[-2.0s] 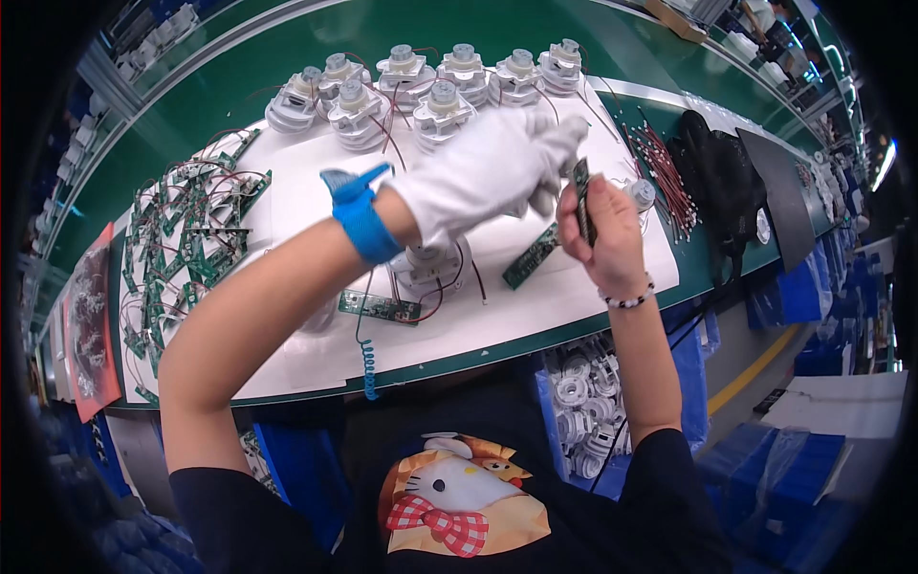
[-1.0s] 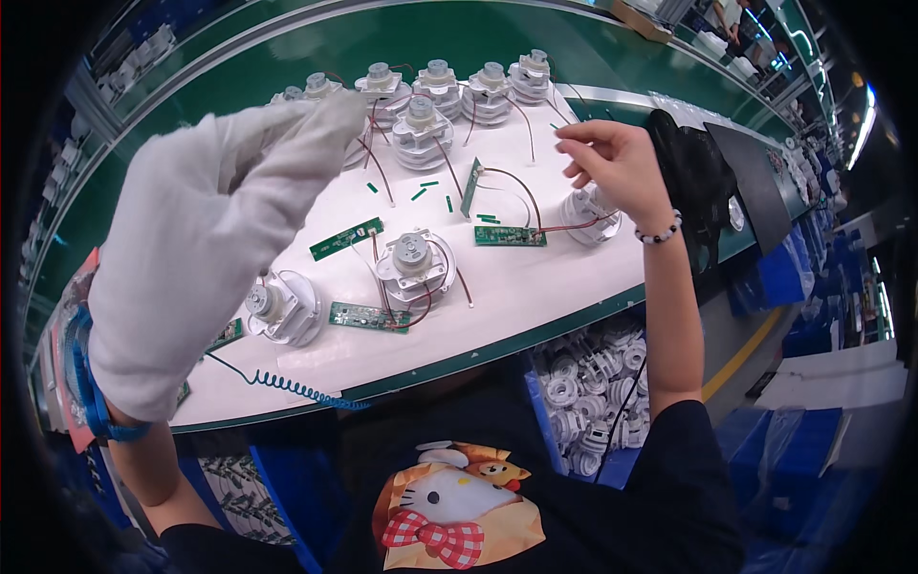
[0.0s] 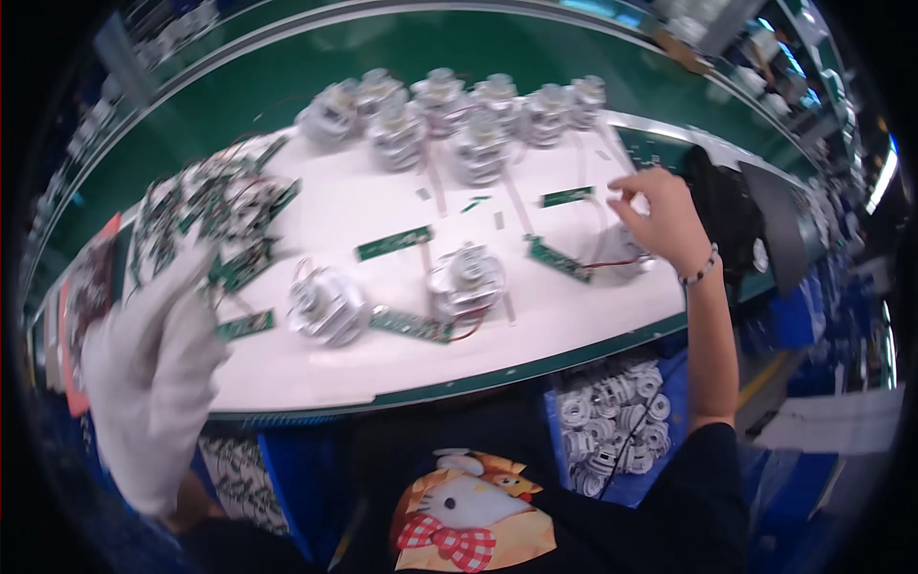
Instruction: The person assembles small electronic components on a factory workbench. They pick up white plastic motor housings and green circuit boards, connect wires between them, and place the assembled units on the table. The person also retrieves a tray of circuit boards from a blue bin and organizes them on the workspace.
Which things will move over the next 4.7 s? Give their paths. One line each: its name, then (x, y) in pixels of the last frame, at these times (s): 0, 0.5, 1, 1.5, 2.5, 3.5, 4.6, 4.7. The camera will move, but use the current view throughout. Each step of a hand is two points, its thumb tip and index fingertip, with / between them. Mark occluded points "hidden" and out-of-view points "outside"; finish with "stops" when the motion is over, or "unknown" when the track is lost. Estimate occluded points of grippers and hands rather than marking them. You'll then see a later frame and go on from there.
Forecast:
white motor housing: (327, 306) (327, 306) (326, 302) (332, 301) (346, 336) (354, 336) (345, 340) (345, 340)
wired pair of green circuit boards: (244, 326) (244, 326) (244, 326) (244, 326) (244, 326) (244, 326) (314, 407) (333, 418)
left hand: (194, 314)/(187, 264) (153, 322)/(165, 306) (323, 337)/(295, 272) (357, 313)/(325, 262) (327, 347)/(314, 304) (346, 352)/(327, 309) (299, 413)/(313, 415) (319, 430)/(331, 427)
right hand: (632, 193)/(629, 181) (675, 212)/(682, 213) (671, 207)/(676, 203) (760, 182)/(756, 187) (369, 371)/(368, 372) (384, 360)/(379, 351) (361, 419)/(359, 412) (356, 413)/(356, 406)

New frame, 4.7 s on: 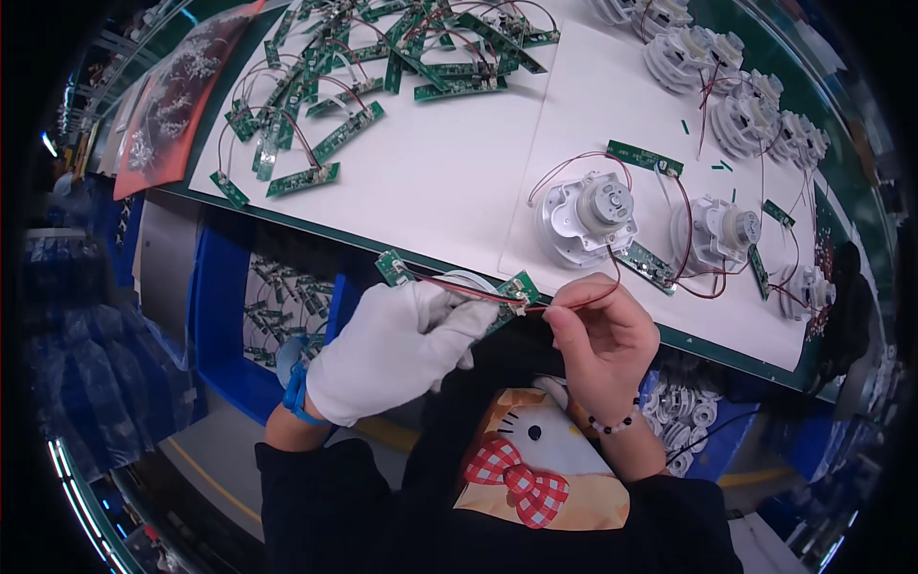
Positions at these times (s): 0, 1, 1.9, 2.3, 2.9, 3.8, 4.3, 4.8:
wired pair of green circuit boards: (505, 301) (518, 311) (527, 323) (487, 314) (498, 318) (509, 281) (519, 270) (527, 285)
left hand: (482, 310)/(486, 310) (500, 305)/(501, 322) (485, 341)/(497, 323) (459, 340)/(481, 312) (466, 336)/(474, 319) (464, 306)/(478, 287) (480, 315)/(485, 277) (475, 326)/(485, 286)
right hand: (547, 309)/(551, 301) (538, 321)/(549, 316) (526, 349)/(505, 323) (500, 328)/(482, 305) (566, 193)/(591, 179) (550, 181)/(537, 177) (557, 276)/(552, 272) (522, 299)/(542, 291)

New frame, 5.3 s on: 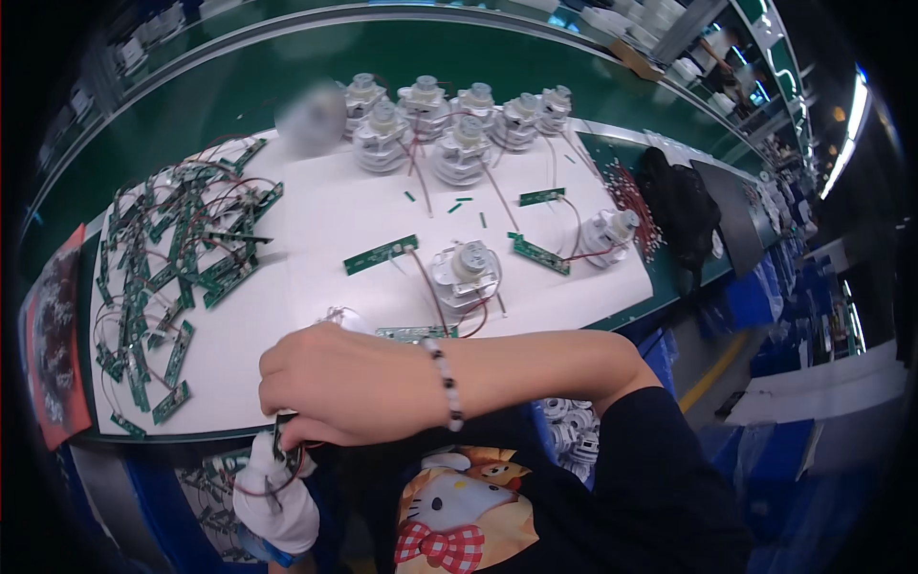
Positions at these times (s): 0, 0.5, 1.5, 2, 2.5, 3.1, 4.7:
white motor housing: (466, 273) (470, 277) (512, 285) hidden (407, 24) (224, 70) (224, 70)
white motor housing: (343, 324) (360, 333) (417, 275) hidden (309, 46) (148, 114) (148, 114)
wired pair of green circuit boards: (417, 333) (417, 333) (417, 333) (773, 13) (389, 63) (201, 102) (201, 102)
wired pair of green circuit boards: (281, 438) (327, 341) (287, 288) hidden hidden (122, 159) (122, 159)
left hand: (265, 457)/(257, 428) (370, 364)/(318, 308) (423, 307)/(400, 237) unknown
right hand: (305, 454)/(276, 413) (456, 322)/(488, 235) (507, 290)/(506, 239) outside (390, 42)/(417, 20) (597, 220)/(593, 163) (387, 55)/(399, 38)

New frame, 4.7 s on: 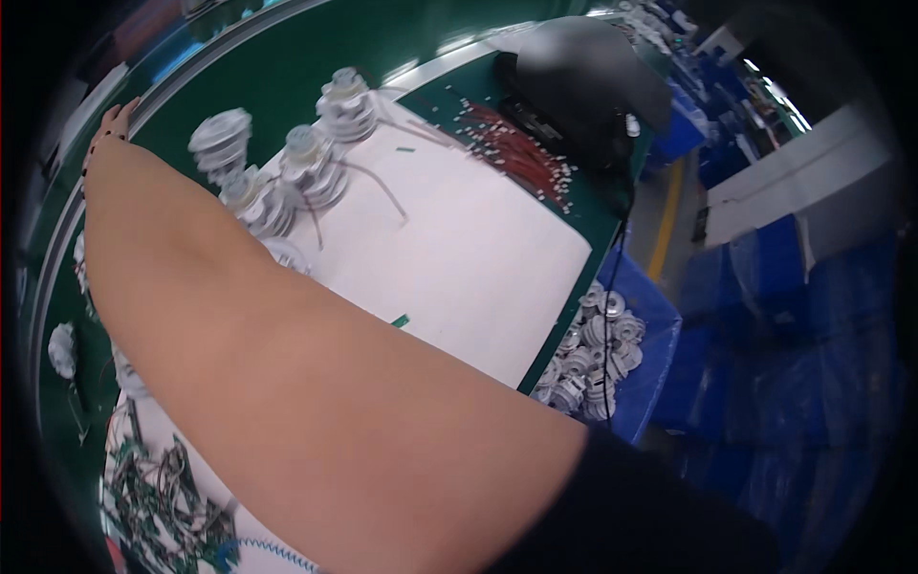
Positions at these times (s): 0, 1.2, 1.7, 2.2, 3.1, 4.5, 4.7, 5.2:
white motor housing: (347, 106) (116, 314) (360, 488) (378, 483) stops
wired pair of green circuit boards: outside outside outside outside (393, 522) (434, 534) stops
left hand: (318, 569)/(307, 555) outside unknown
right hand: (137, 206)/(137, 171) (337, 305)/(209, 135) (380, 481)/(310, 451) (409, 444)/(390, 425) (472, 502)/(463, 505) (467, 532)/(455, 532) (452, 530)/(443, 531) (454, 522)/(451, 529)

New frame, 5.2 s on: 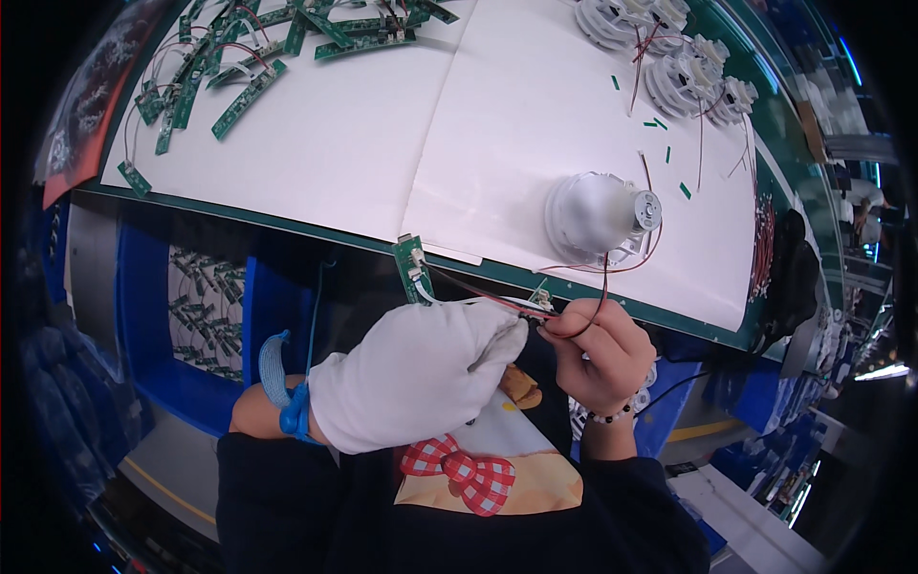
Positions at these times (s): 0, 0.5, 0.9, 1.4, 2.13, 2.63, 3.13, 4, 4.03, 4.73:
wired pair of green circuit boards: (535, 306) (551, 296) (553, 308) (552, 317) (518, 287) (530, 291) (542, 302) (533, 292) (532, 292) (529, 282)
left hand: (518, 337)/(503, 341) (521, 334)/(514, 331) (522, 343)/(525, 316) (528, 354)/(541, 312) (491, 316)/(492, 302) (502, 319)/(501, 300) (513, 335)/(514, 307) (505, 334)/(510, 294) (505, 334)/(510, 294) (499, 325)/(502, 293)
right hand: (548, 323)/(559, 318) (556, 320)/(570, 320) (558, 340)/(552, 298) (558, 339)/(557, 323) (607, 304)/(607, 305) (631, 376)/(621, 371) (603, 321)/(608, 315) (616, 306)/(637, 292) (622, 309)/(640, 293) (601, 309)/(594, 288)

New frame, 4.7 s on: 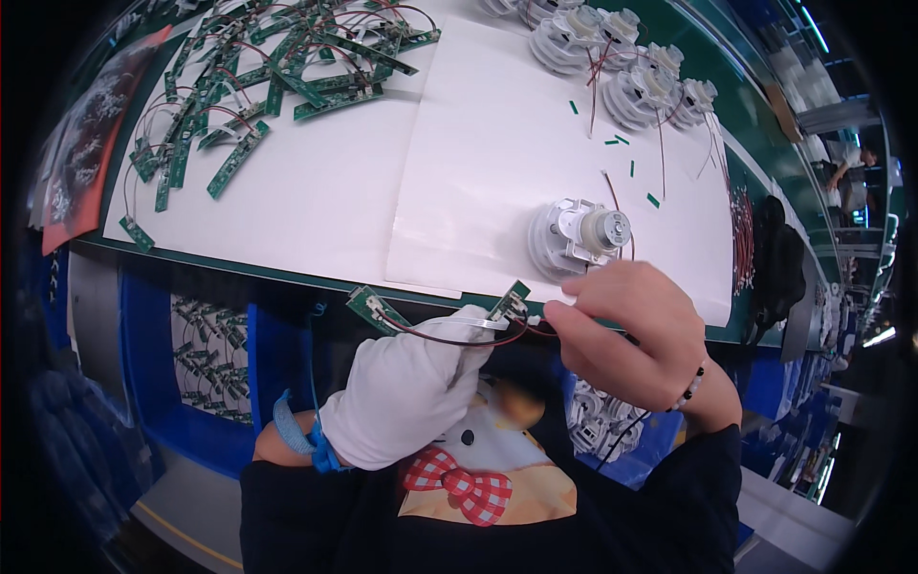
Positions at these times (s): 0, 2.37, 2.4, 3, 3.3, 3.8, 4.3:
white motor housing: (577, 238) hidden hidden outside stops
white motor housing: (567, 40) (567, 40) (567, 40) (567, 40) (556, 33) (563, 119) (562, 191)
wired pair of green circuit boards: (506, 309) outside outside outside stops
wired pair of green circuit boards: (337, 100) (337, 100) (337, 100) (337, 100) (337, 100) (337, 100) (365, 137)
left hand: (481, 351)/(481, 322) (384, 236)/(358, 183) (391, 237)/(367, 182) (376, 255)/(363, 198) (386, 223)/(373, 178) (360, 180)/(348, 140) (370, 154)/(355, 136)

